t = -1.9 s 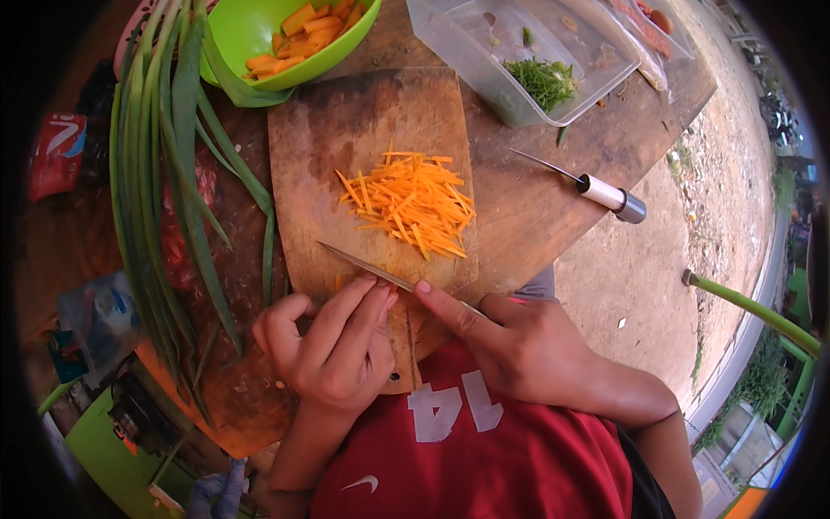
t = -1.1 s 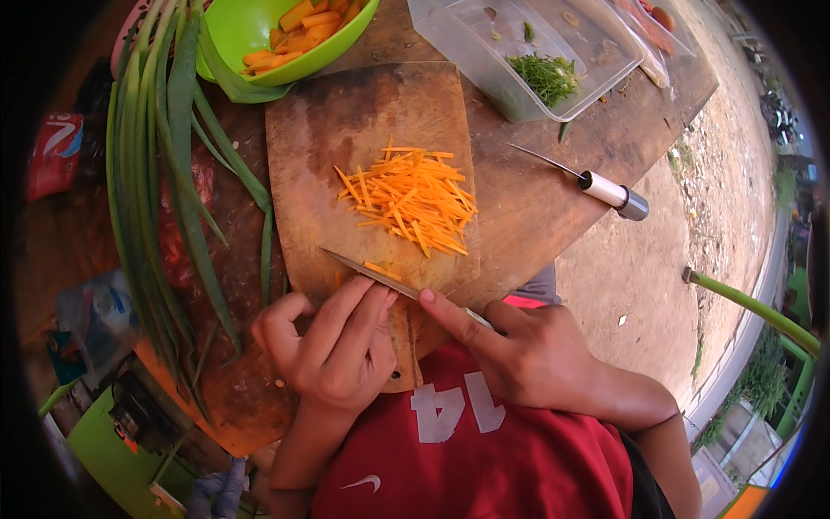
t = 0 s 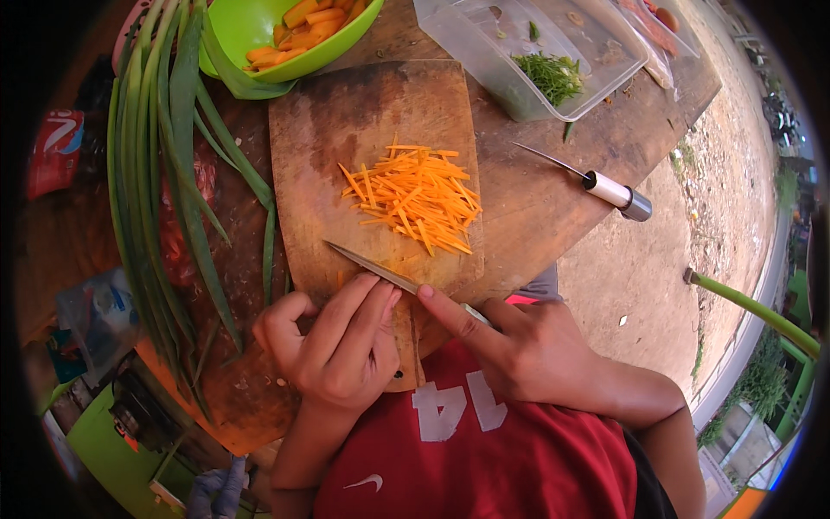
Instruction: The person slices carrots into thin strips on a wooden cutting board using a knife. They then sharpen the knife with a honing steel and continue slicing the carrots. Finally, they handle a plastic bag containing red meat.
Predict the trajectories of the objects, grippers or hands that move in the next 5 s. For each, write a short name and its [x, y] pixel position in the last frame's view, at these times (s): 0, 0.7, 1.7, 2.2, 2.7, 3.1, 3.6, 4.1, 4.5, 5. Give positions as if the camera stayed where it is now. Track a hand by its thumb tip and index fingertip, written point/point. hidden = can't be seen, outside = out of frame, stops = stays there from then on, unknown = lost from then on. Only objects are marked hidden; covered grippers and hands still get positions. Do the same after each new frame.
small kitchen knife with pale handle: [405, 283] [405, 282] [400, 260] [401, 286] [399, 285] [390, 276] [410, 277] [438, 277] [444, 275] [456, 271]
carrot slice: [384, 279] [383, 276] [380, 272] [382, 278] [380, 277] [382, 274] [389, 271] [398, 268] [401, 266] [406, 267]
left hand: [383, 295]/[379, 284] [382, 292]/[378, 283] [378, 292]/[377, 284] [377, 294]/[378, 285] [377, 294]/[376, 284] [378, 295]/[378, 285] [384, 297]/[384, 284] [399, 299]/[394, 281] [404, 300]/[404, 282] [414, 300]/[405, 279]
right hand: [491, 349]/[429, 289] [483, 346]/[428, 288] [477, 335]/[422, 270] [486, 353]/[424, 289] [486, 345]/[425, 288] [475, 337]/[414, 279] [483, 334]/[431, 286] [503, 328]/[452, 283] [507, 328]/[458, 282] [512, 320]/[469, 272]

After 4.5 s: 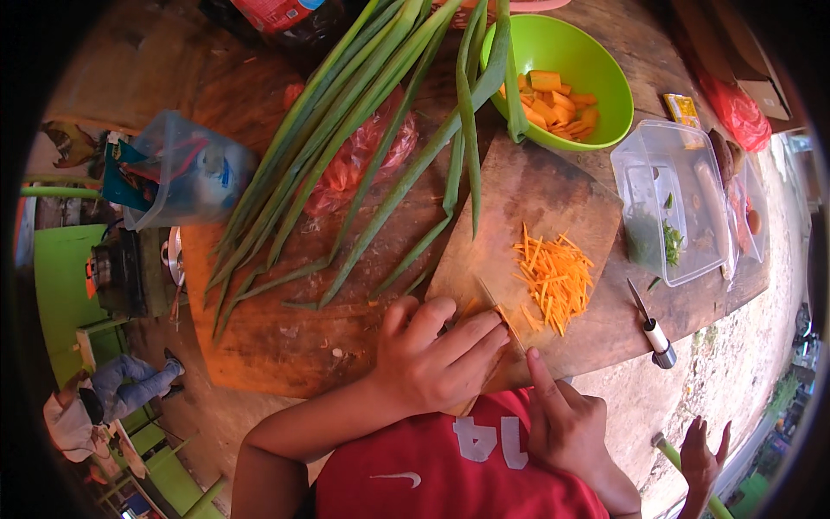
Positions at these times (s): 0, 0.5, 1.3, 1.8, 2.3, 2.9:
small kitchen knife with pale handle: [516, 340] [526, 341] [514, 339] [493, 337] [482, 321] [488, 323]
carrot slice: [502, 317] [508, 320] [501, 317] [486, 320] stops
left hand: [487, 343]/[498, 330] [499, 347]/[503, 328] [488, 341]/[493, 327] [474, 332]/[483, 323] stops
right hand: [535, 403]/[530, 351] [543, 398]/[540, 347] [531, 397]/[527, 346] [518, 420]/[514, 349] [508, 404]/[504, 332] [512, 401]/[511, 331]

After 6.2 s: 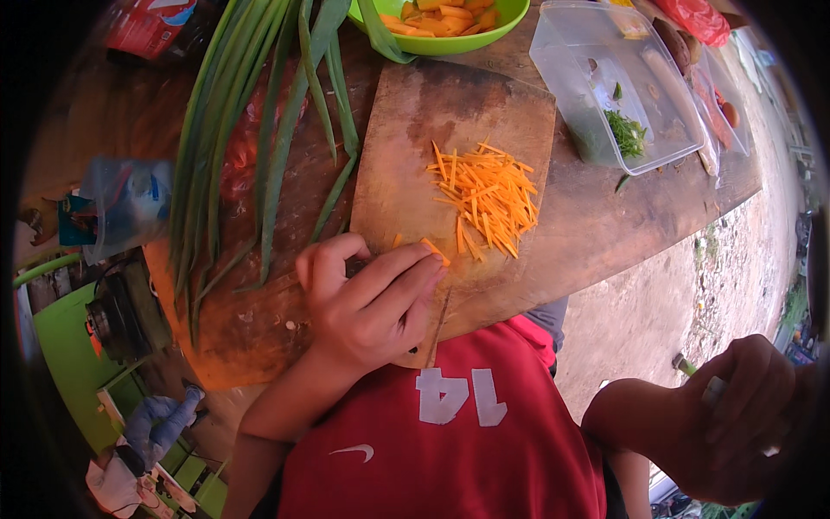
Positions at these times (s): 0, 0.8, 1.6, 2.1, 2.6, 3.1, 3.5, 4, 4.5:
small kitchen knife with pale handle: [715, 389] [448, 276] [436, 265] [452, 241] [450, 274] [453, 278] [444, 262] [454, 280] [454, 249]

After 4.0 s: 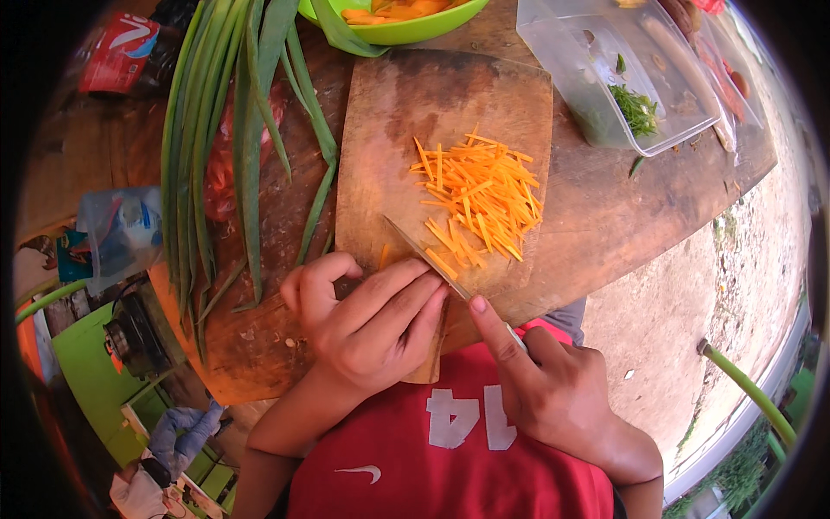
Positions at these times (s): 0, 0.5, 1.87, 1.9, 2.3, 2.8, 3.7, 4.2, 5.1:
small kitchen knife with pale handle: [458, 287] [455, 252] [455, 289] [456, 290] [460, 292] [459, 253] [456, 285] [456, 290] [456, 257]
right hand: [513, 364]/[472, 301] [506, 338]/[471, 273] [509, 363]/[470, 302] [510, 365]/[471, 305] [522, 371]/[478, 310] [506, 337]/[475, 271] [515, 364]/[475, 302] [518, 366]/[472, 307] [508, 343]/[474, 274]

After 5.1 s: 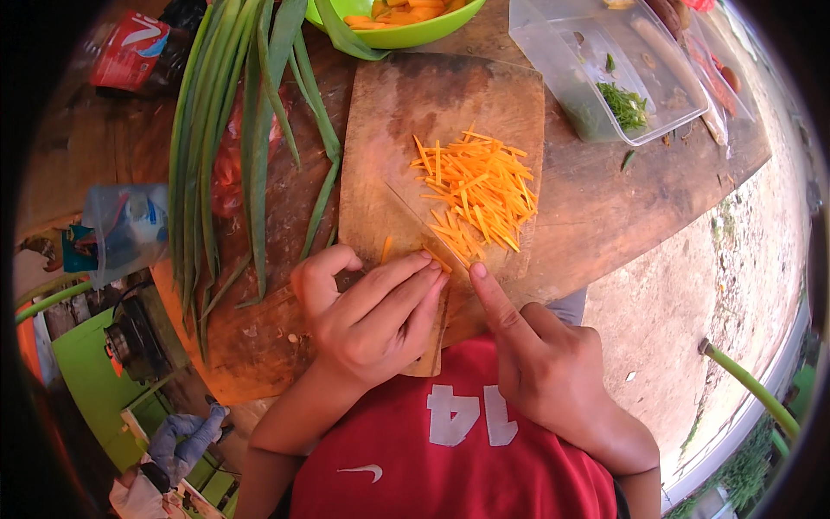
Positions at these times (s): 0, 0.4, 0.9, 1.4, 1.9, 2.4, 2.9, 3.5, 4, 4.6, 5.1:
small kitchen knife with pale handle: [455, 253] [451, 276] [453, 282] [453, 281] [451, 282] [447, 281] [433, 267] [469, 235] [454, 274] [457, 295] [462, 300]
left hand: [424, 281]/[428, 271] [424, 282]/[427, 270] [422, 282]/[427, 271] [421, 283]/[427, 272] [422, 284]/[425, 272] [421, 287]/[424, 275] [417, 284]/[422, 273] [422, 279]/[423, 271] [436, 299]/[429, 255] [442, 315]/[418, 254] [433, 300]/[404, 246]
right hand: [508, 338]/[472, 268] [508, 353]/[470, 291] [507, 357]/[472, 295] [504, 362]/[468, 296] [509, 360]/[469, 294] [505, 363]/[466, 293] [487, 350]/[452, 277] [507, 317]/[487, 250] [504, 336]/[465, 293] [509, 354]/[471, 311] [515, 357]/[487, 321]

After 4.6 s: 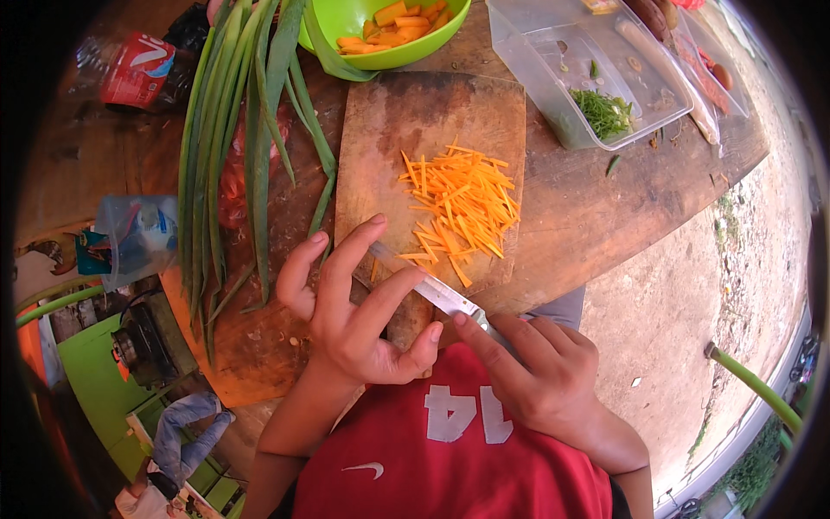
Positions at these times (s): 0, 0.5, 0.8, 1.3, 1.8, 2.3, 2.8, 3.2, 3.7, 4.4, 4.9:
small kitchen knife with pale handle: [449, 300] [454, 304] [469, 310] [487, 303] [472, 297] [471, 299] [470, 300] [468, 303] [482, 291] [476, 305] [467, 315]
carrot slice: [416, 258] [416, 258] [416, 258] [423, 259] [423, 261] [426, 265] [426, 265] [426, 265] [429, 267] [433, 284] [426, 283]
left hand: [433, 318]/[410, 261] [425, 304]/[397, 254] [389, 277]/[378, 243] [413, 293]/[416, 280] [416, 295]/[420, 279] [415, 293]/[421, 280] [415, 295]/[421, 280] [416, 295]/[421, 282] [413, 284]/[420, 261] [407, 288]/[414, 281] [415, 295]/[415, 293]
right hand: [500, 357]/[460, 314] [507, 360]/[476, 324] [516, 358]/[502, 327] [536, 358]/[512, 313] [518, 357]/[492, 308] [516, 357]/[489, 308] [516, 360]/[487, 310] [514, 367]/[483, 313] [522, 359]/[502, 302] [515, 365]/[493, 313] [512, 370]/[488, 323]

